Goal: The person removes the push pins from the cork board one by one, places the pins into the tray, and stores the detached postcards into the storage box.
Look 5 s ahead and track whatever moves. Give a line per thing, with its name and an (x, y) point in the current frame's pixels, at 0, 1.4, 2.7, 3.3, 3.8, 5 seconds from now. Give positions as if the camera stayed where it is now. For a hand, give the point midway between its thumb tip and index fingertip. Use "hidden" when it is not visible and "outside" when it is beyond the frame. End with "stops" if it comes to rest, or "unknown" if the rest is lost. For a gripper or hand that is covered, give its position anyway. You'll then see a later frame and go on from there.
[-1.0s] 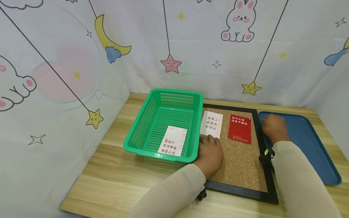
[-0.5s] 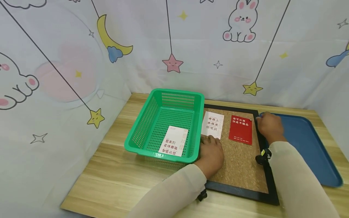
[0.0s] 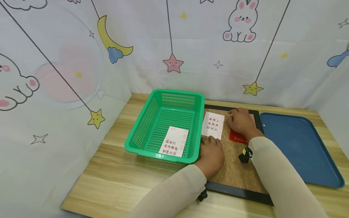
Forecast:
left hand: (215, 144) (216, 146) (215, 146) (215, 146) (220, 150) (197, 126)
right hand: (224, 115) (218, 117) (217, 116) (218, 117) (217, 122) (218, 123)

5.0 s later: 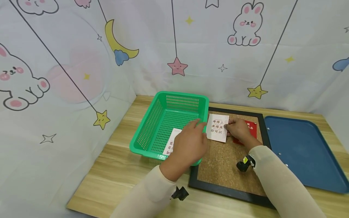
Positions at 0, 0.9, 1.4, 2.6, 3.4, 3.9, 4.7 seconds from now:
white postcard with three rows of three red characters: (217, 128) (217, 128) (217, 128) (217, 128) (223, 114) (225, 108) (201, 117)
left hand: (201, 129) (167, 120) (153, 121) (147, 132) stops
right hand: (222, 125) (222, 126) (222, 126) (223, 126) (229, 112) (231, 108) (208, 114)

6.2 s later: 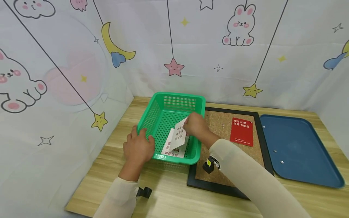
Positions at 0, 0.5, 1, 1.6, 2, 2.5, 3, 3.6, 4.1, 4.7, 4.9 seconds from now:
white postcard with three rows of three red characters: (179, 133) (180, 137) (176, 139) stops
left hand: (146, 132) (145, 132) (145, 132) (145, 132) (145, 131) (156, 128) (187, 134) (220, 153) (231, 157) (233, 156) (233, 155)
right hand: (182, 127) (182, 131) (183, 128) (185, 121) (190, 118) (202, 116) (212, 115) (227, 117) (240, 119) (248, 121) (250, 122)

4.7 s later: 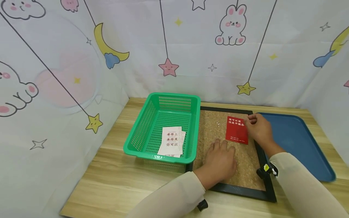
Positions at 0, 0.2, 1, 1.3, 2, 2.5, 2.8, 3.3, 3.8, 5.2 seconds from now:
right hand: (243, 119) (244, 119) (243, 121) (241, 121) (241, 119) (242, 119) (242, 120) (243, 119) (244, 117) (257, 120)

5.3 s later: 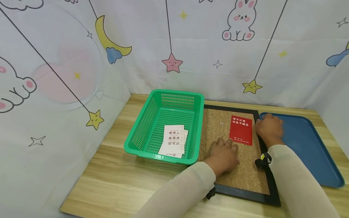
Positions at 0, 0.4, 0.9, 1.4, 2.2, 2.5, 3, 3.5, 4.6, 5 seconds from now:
right hand: (258, 120) (246, 119) (244, 118) (247, 115) (247, 121) stops

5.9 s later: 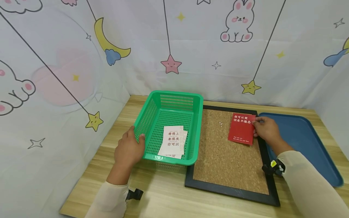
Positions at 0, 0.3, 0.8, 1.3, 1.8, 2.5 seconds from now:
red postcard with white text: (242, 128) (242, 124) (234, 119) (224, 116) (210, 117) (191, 120)
right hand: (249, 120) (249, 116) (242, 110) (232, 107) (219, 107) (200, 111)

